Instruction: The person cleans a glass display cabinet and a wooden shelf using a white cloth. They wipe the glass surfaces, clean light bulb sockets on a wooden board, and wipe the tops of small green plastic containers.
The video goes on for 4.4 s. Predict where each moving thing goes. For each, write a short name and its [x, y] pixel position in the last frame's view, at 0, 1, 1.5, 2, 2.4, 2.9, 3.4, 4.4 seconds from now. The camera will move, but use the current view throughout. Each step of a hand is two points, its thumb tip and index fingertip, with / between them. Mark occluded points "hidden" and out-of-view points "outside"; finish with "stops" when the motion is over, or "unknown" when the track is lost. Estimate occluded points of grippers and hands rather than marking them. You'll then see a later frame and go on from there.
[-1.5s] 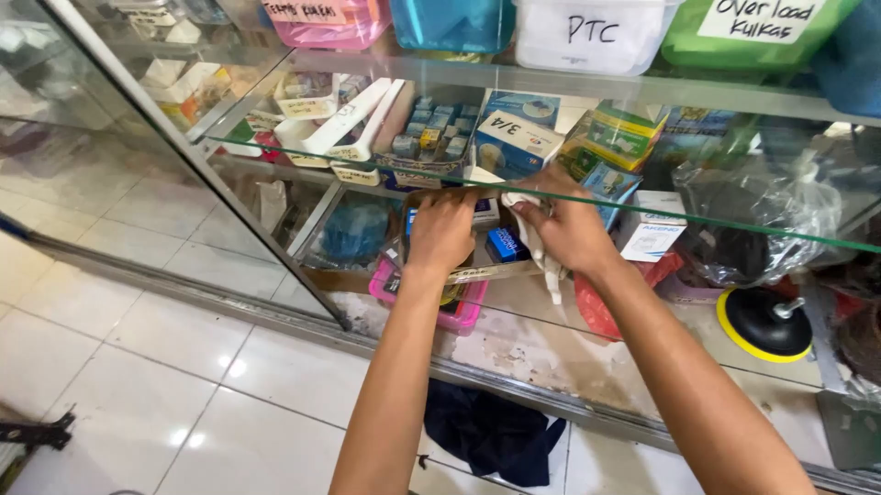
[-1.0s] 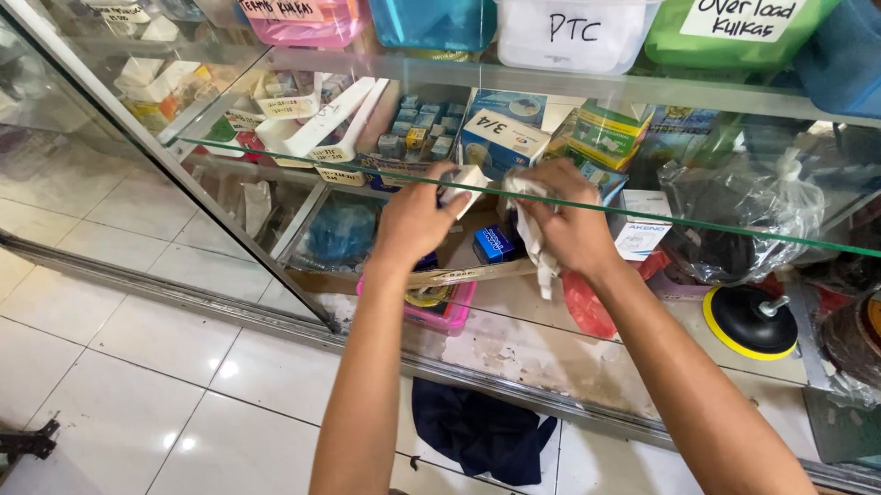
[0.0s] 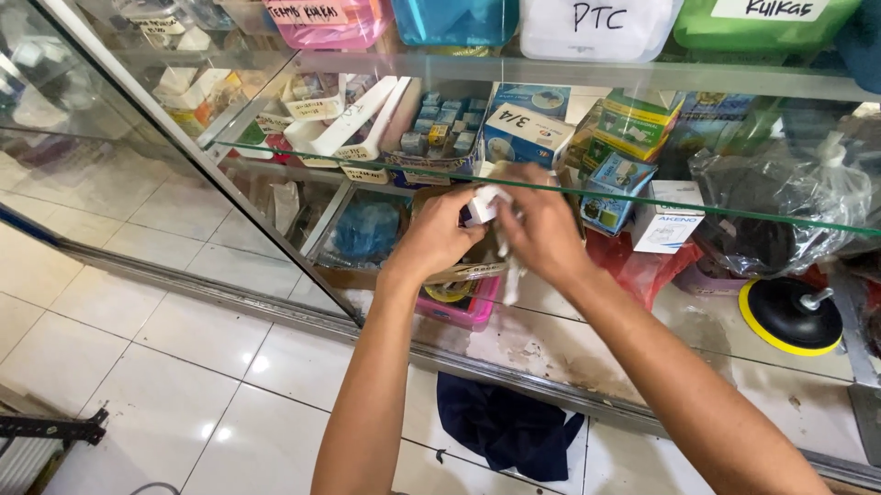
white cloth: [504, 234] [522, 205] [509, 228] [490, 228] [602, 221] [609, 230] [559, 195] [549, 199]
small white and navy box: [480, 206] [460, 198] [470, 222] [462, 184] [464, 225] [466, 240] stops
small bright blue box: hidden hidden hidden hidden hidden hidden [527, 183] [504, 185]
left hand: [485, 234]/[491, 199] [457, 221]/[458, 180] [476, 240]/[468, 200] [441, 173]/[453, 156] [469, 225]/[473, 203] [555, 237]/[560, 200] [546, 177]/[542, 163] [497, 182]/[506, 179]
right hand: [496, 203]/[492, 189] [515, 191]/[509, 178] [498, 203]/[487, 186] [482, 188]/[478, 169] [581, 166]/[574, 177] [584, 184]/[593, 190] [571, 176]/[562, 138] [561, 158]/[560, 149]

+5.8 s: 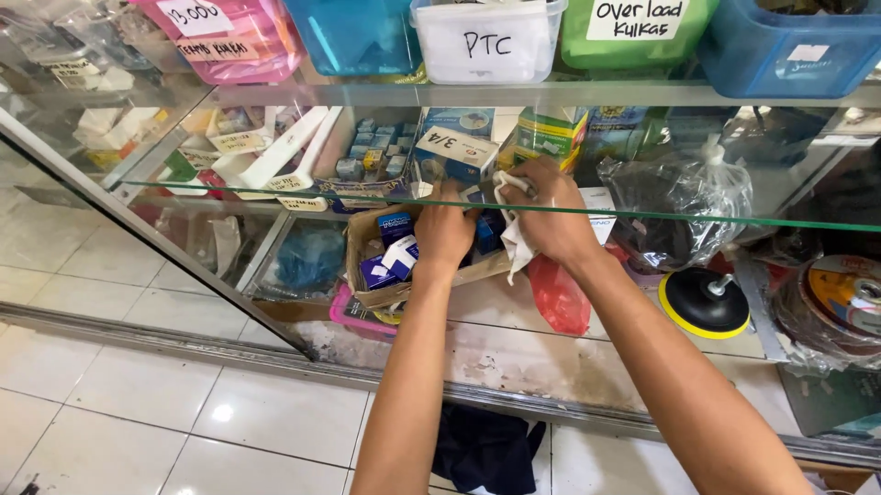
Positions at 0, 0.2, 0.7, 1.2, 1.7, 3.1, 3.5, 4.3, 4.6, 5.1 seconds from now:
white cloth: [513, 227] [508, 220] [437, 227] [452, 216] [400, 224] [496, 296] [488, 296] [472, 299] [473, 319] [474, 316]
open cardboard tray: [420, 253] [420, 253] [420, 253] [420, 253] [420, 253] [418, 253] [430, 254] [379, 248] [387, 172] [451, 144]
small white and navy box: [471, 197] [456, 191] [408, 189] [424, 217] [381, 222] [435, 221] [435, 221] [435, 221] [435, 221] hidden
left hand: [479, 201]/[458, 186] [457, 173]/[440, 172] [413, 189]/[415, 185] [417, 219]/[419, 197] [400, 241]/[387, 201] [403, 299]/[345, 226] [376, 280]/[372, 276] [316, 274]/[299, 268] [333, 179]/[314, 193] [479, 148]/[389, 142]
right hand: [503, 187]/[507, 175] [501, 186]/[505, 167] [435, 196]/[432, 182] [452, 189]/[448, 169] [410, 230]/[396, 211] [481, 263]/[479, 254] [480, 250]/[497, 252] [486, 258]/[483, 255] [477, 286]/[478, 284] [478, 280]/[479, 280]

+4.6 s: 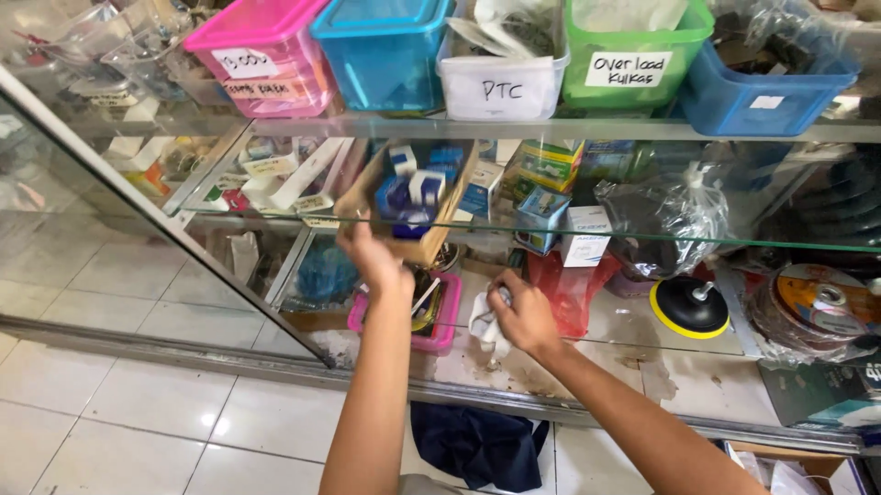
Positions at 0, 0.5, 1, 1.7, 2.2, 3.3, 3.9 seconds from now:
white cloth: [486, 325] [487, 322] [504, 323] [554, 283] [555, 278] [526, 247] [537, 245]
open cardboard tray: [410, 195] [467, 164] stops
light blue printed box: [541, 219] [541, 219] [541, 217] [512, 208] [513, 204] [510, 200] [515, 195]
white Akeno box: [585, 235] [585, 235] [585, 235] [601, 208] stops
left hand: [368, 204]/[346, 215] [491, 174]/[409, 168] [533, 226]/[520, 195] [532, 244]/[491, 203] [525, 242]/[527, 234] [515, 238]/[498, 222] [521, 244]/[497, 211]
right hand: [489, 295]/[489, 293] [490, 290]/[490, 289] [515, 274]/[510, 273] [568, 243]/[570, 243] [533, 232]/[552, 196] [524, 219]/[526, 211] [536, 232]/[531, 211]

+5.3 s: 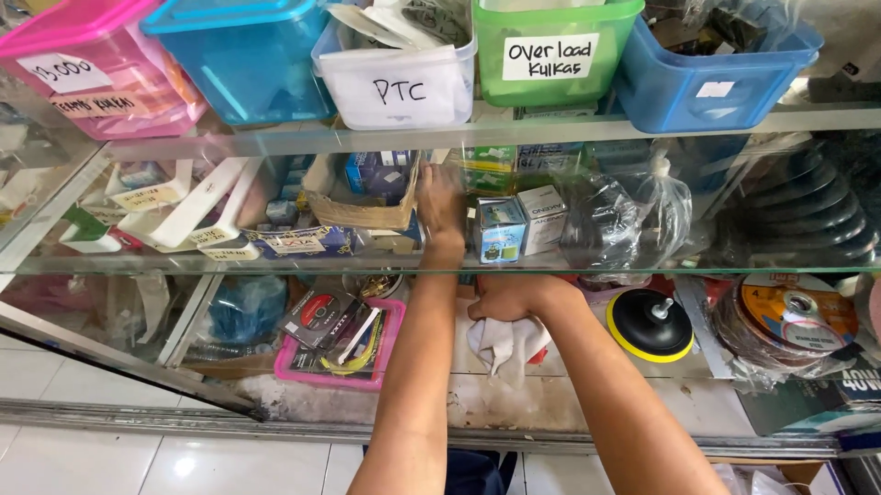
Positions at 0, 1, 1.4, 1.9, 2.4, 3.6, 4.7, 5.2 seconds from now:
white cloth: [504, 344] [499, 337] [497, 331] [499, 333] [496, 335] [496, 333] [501, 331] [497, 322]
blue and white box marked 3/4: hidden [422, 195] [419, 199] [419, 200] [416, 200] [407, 216] [414, 215] [421, 209]
left hand: [454, 176]/[453, 175] [428, 234]/[426, 234] [442, 237]/[443, 226] [459, 243]/[440, 205] [452, 223]/[454, 175] [445, 211]/[444, 185] [457, 200]/[448, 156] [429, 238]/[417, 240]
right hand: [461, 317]/[485, 318] [471, 303]/[488, 308] [463, 300]/[482, 306] [465, 299]/[482, 304] [451, 300]/[478, 304] [462, 301]/[481, 309] [460, 302]/[476, 306] [456, 308]/[469, 309]

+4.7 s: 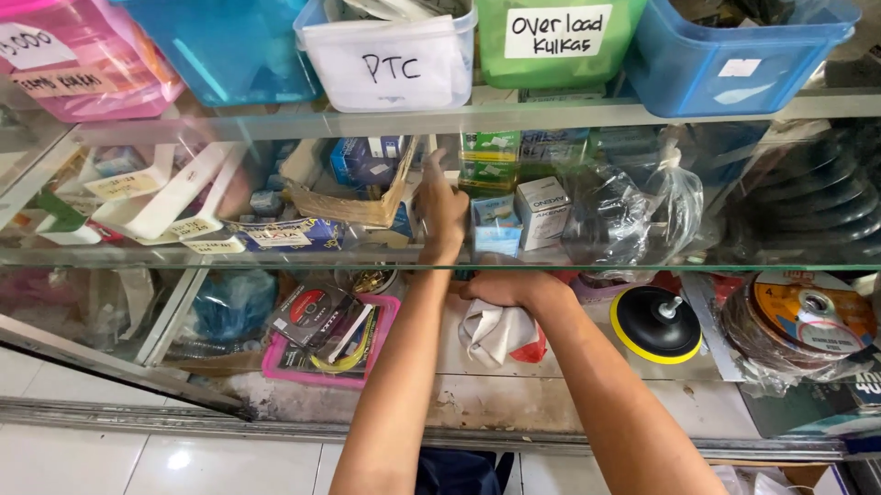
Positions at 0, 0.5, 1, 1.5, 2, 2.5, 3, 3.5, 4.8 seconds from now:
white cloth: [496, 331] [491, 322] [490, 321] [490, 321] [484, 322] [486, 319] [399, 304] [341, 402] outside
light blue printed box: [496, 226] [496, 226] [496, 226] [475, 213] [472, 201] [471, 214] stops
blue and white box marked 3/4: [406, 209] [413, 203] [420, 194] [416, 191] [416, 191] [416, 191] hidden hidden hidden
left hand: [451, 193]/[442, 147] [421, 233]/[409, 235] [425, 237]/[418, 227] [480, 244]/[451, 210] [468, 232]/[438, 200] [455, 239]/[449, 220] [366, 273]/[387, 276] [121, 396]/[155, 386] outside
right hand: [452, 302]/[470, 306] [447, 308]/[462, 308] [457, 295]/[474, 297] [438, 296]/[466, 293] [445, 294]/[474, 293] [442, 288]/[474, 289] [391, 310]/[391, 265] [340, 372]/[298, 345] outside

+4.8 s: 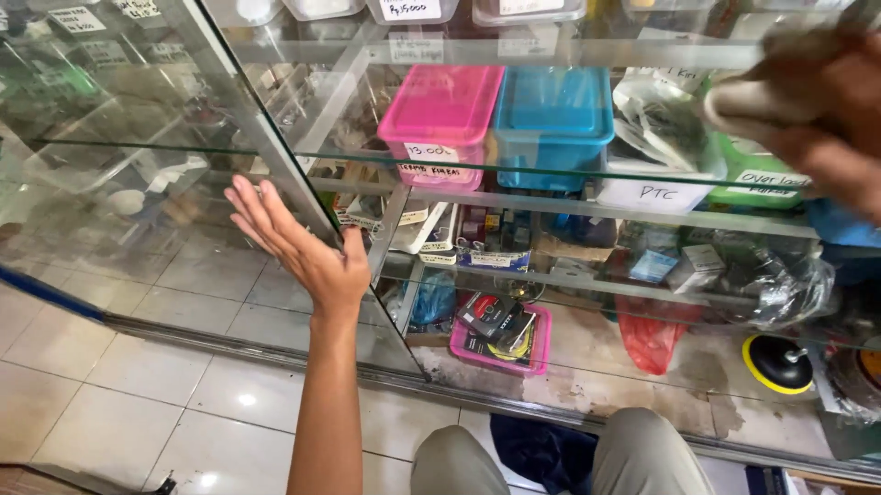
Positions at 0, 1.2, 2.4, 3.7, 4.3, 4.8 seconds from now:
white cloth: [750, 96] [482, 49] [831, 59] [559, 13] outside outside
left hand: [346, 223]/[263, 186] [337, 224]/[270, 191] [343, 229]/[268, 198] [458, 122]/[458, 138] stops
right hand: [723, 124]/[703, 100] [512, 95]/[490, 79] [853, 92]/[836, 58] outside [579, 8]/[580, 8] [558, 5]/outside

